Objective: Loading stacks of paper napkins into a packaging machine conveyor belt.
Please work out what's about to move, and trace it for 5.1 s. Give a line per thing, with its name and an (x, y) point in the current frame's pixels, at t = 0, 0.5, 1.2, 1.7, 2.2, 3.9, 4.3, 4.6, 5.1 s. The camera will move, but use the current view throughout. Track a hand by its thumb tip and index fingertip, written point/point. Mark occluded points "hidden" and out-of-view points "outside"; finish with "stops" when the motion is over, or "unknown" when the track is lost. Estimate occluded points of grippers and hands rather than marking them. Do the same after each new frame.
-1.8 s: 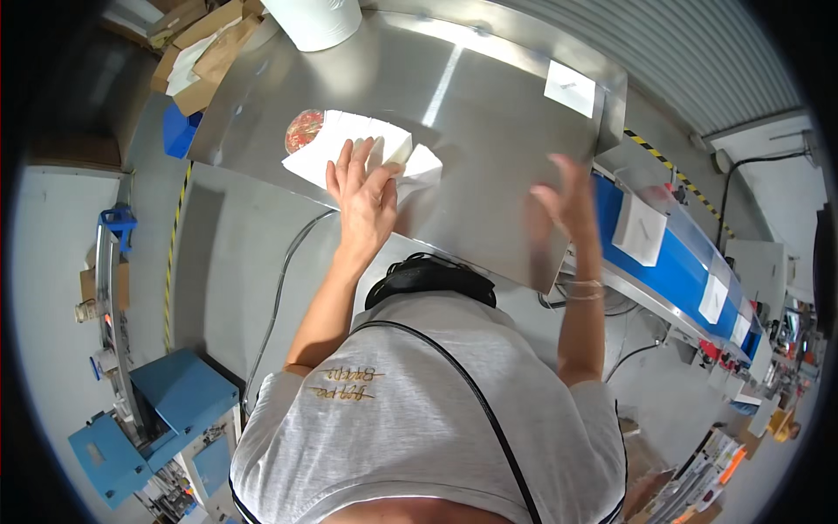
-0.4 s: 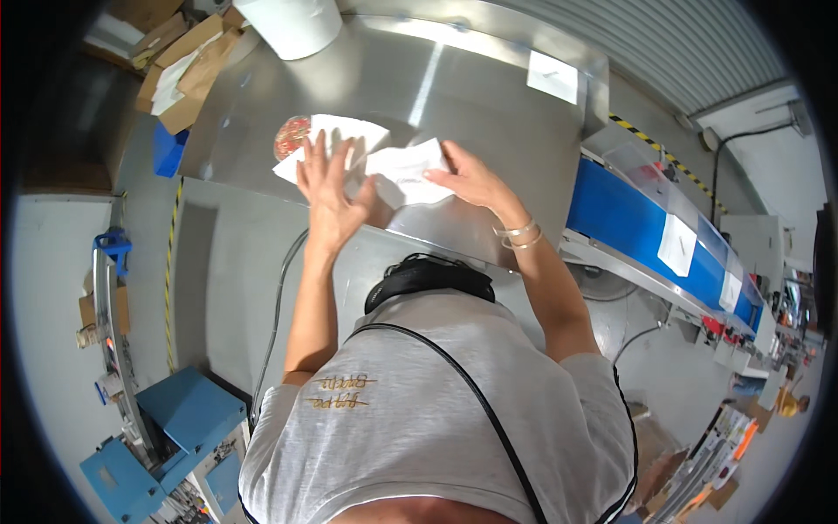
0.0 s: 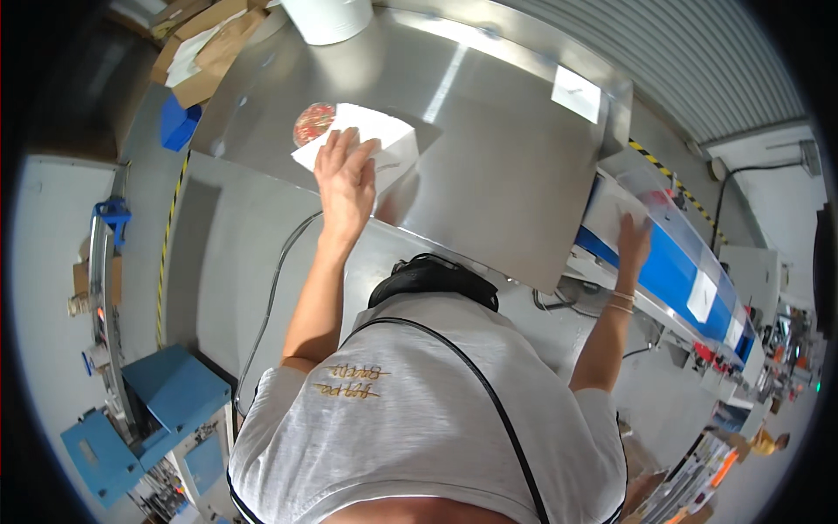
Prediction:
small white napkin stack: (613, 214) (725, 296) (725, 296) (725, 296) (725, 296) (725, 296) (725, 296) hidden hidden
small white napkin stack: (395, 151) (417, 148) (639, 230) (769, 349) stops
small white napkin stack: hidden (380, 128) (384, 141) (405, 162) (609, 206) (692, 282) stops
small white napkin stack: hidden (352, 124) (353, 122) (355, 128) (363, 148) (613, 256) (646, 251) (672, 270) (702, 301)
left hand: (365, 165)/(373, 144) (383, 173)/(389, 148) (358, 158)/(367, 141) (358, 158)/(340, 123) (340, 154)/(344, 135) (583, 239)/(587, 229) (586, 232)/(586, 217) (549, 225)/(550, 217) (532, 226)/(539, 222)
right hand: (623, 215)/(646, 220) (422, 172)/(416, 134) (588, 191)/(614, 176) (418, 163)/(420, 144) (620, 206)/(642, 205) (587, 261)/(611, 212) (649, 237)/(646, 236) (683, 261)/(691, 266) (490, 326)/(491, 329)

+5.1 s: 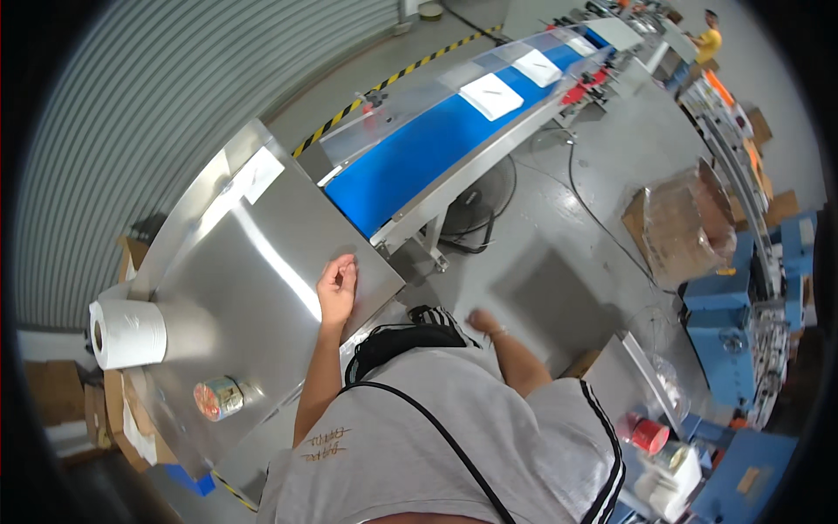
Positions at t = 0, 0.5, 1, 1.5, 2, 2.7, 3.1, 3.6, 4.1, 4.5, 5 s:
red can: (647, 435) (647, 435) (647, 435) (647, 435) (653, 430) (652, 465) (660, 482) (661, 489) stops
left hand: (348, 268)/(348, 260) (347, 241)/(348, 239) (391, 272)/(383, 259) (619, 421)/(638, 397) (645, 429)/(662, 414) (637, 469)/(655, 460) (646, 485)/(663, 478) (647, 493)/(663, 488) (649, 491)/(662, 487) (647, 494)/(660, 491) (626, 446)/(624, 442)
right hand: (464, 315)/(469, 315) (472, 380)/(471, 385) (481, 430)/(479, 430) (493, 477)/(490, 474) (571, 506)/(569, 503) (672, 476)/(676, 476) (658, 495)/(662, 493) (649, 510)/(650, 508) (646, 505)/(647, 504) (646, 502)/(648, 498) (635, 490)/(637, 488)

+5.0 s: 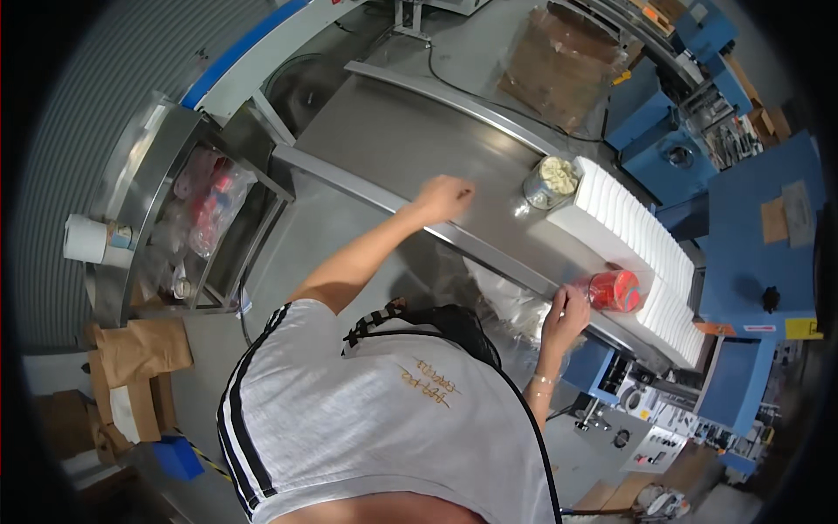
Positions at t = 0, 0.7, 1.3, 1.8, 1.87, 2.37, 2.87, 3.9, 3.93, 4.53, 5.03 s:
left hand: (475, 200)/(474, 201) (466, 198)/(451, 202) (469, 196)/(453, 199) (466, 192)/(450, 194) (464, 190)/(449, 193) (472, 192)/(454, 192) (469, 210)/(462, 210) (445, 192)/(432, 200) (445, 191)/(431, 200) (442, 187)/(427, 200) (442, 195)/(426, 206)
right hand: (561, 292)/(566, 289) (566, 273)/(566, 278) (568, 273)/(568, 274) (566, 273)/(566, 274) (565, 271)/(565, 273) (569, 273)/(570, 273) (568, 286)/(576, 280) (545, 260)/(545, 270) (541, 258)/(542, 269) (539, 263)/(539, 273) (548, 267)/(549, 274)

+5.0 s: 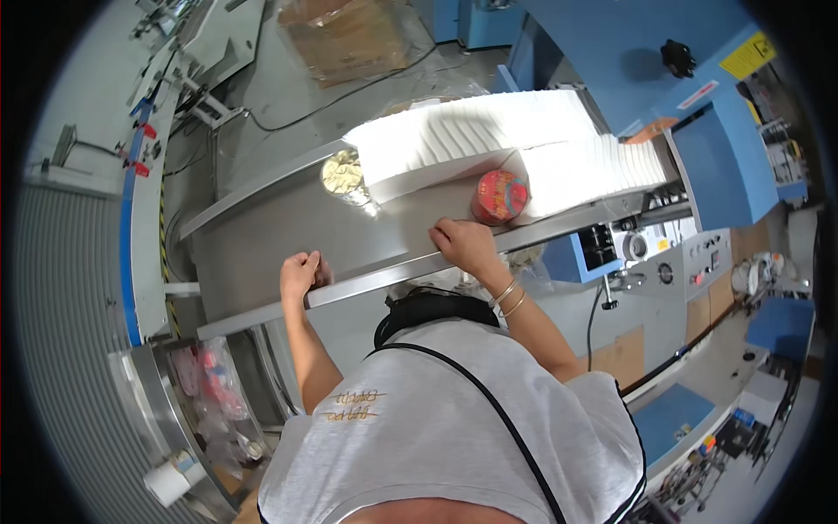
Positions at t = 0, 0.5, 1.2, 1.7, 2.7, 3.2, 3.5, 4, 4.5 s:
left hand: (317, 252)/(316, 270) (319, 251)/(318, 268) (497, 231)/(496, 179) (500, 222)/(500, 173) (356, 155)/(347, 136) (327, 168)/(322, 153) (332, 164)/(334, 147) (340, 160)/(337, 147) (357, 162)/(352, 150)
right hand: (433, 232)/(442, 234) (494, 233)/(503, 216) (519, 242)/(525, 237) (520, 234)/(528, 233) (486, 246)/(490, 241) (476, 196)/(483, 190) (478, 198)/(484, 194) (479, 199)/(482, 194) (391, 211)/(382, 191)

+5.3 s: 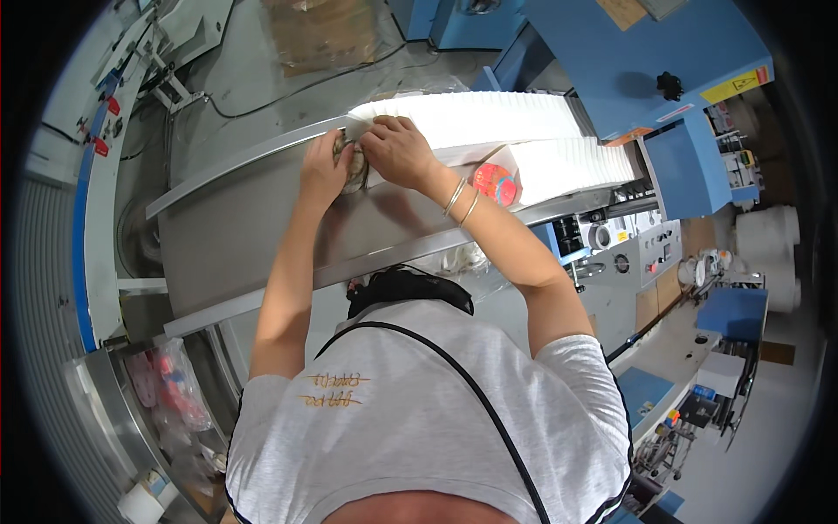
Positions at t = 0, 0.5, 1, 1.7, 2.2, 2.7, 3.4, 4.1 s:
metal can with pale yellow top: (348, 162) (346, 209) (357, 228) stops
left hand: (348, 146)/(339, 134) (353, 192)/(349, 184) (333, 146)/(344, 151) (370, 129)/(356, 124) (370, 129)/(355, 128) (367, 132)/(355, 128) (365, 130)/(351, 130) (365, 127)/(346, 129)
right hand: (370, 150)/(368, 144) (370, 161)/(365, 144) (368, 163)/(363, 152) (554, 118)/(554, 116) (553, 107)/(555, 104) (555, 104)/(556, 104) (538, 104)/(547, 113) (528, 100)/(538, 108)

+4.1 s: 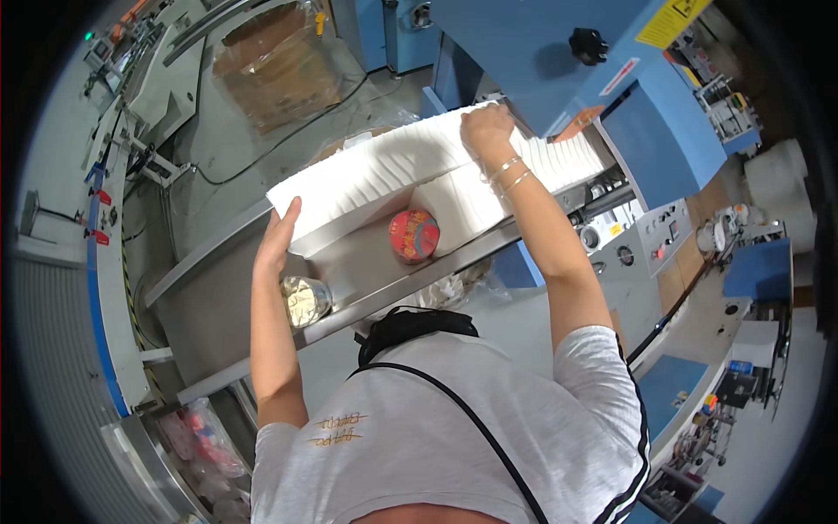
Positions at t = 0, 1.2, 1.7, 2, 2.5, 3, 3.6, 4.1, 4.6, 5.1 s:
metal can with pale yellow top: (304, 301) (304, 301) (304, 301) (304, 301) (298, 297) (346, 162) (438, 148) (427, 155) stops
long row of white napkins: (380, 172) (352, 182) (256, 249) (274, 250) (291, 234) (294, 241) (299, 239) (259, 257) (236, 279) (237, 283)
left hand: (297, 198)/(291, 197) (287, 204)/(285, 194) (198, 266)/(208, 255) (218, 271)/(219, 251) (215, 265)/(213, 249) (213, 274)/(210, 259) (210, 273)/(210, 261) (203, 271)/(203, 261) (186, 300)/(191, 282) (201, 299)/(211, 286)
right hand: (463, 116)/(480, 120) (415, 154)/(460, 160) (301, 232)/(342, 238) (342, 225)/(378, 241) (292, 312)/(291, 265) (346, 178)/(357, 121) (412, 159)/(432, 160) (316, 230)/(357, 231) (304, 237)/(321, 237) (276, 278)/(293, 242)

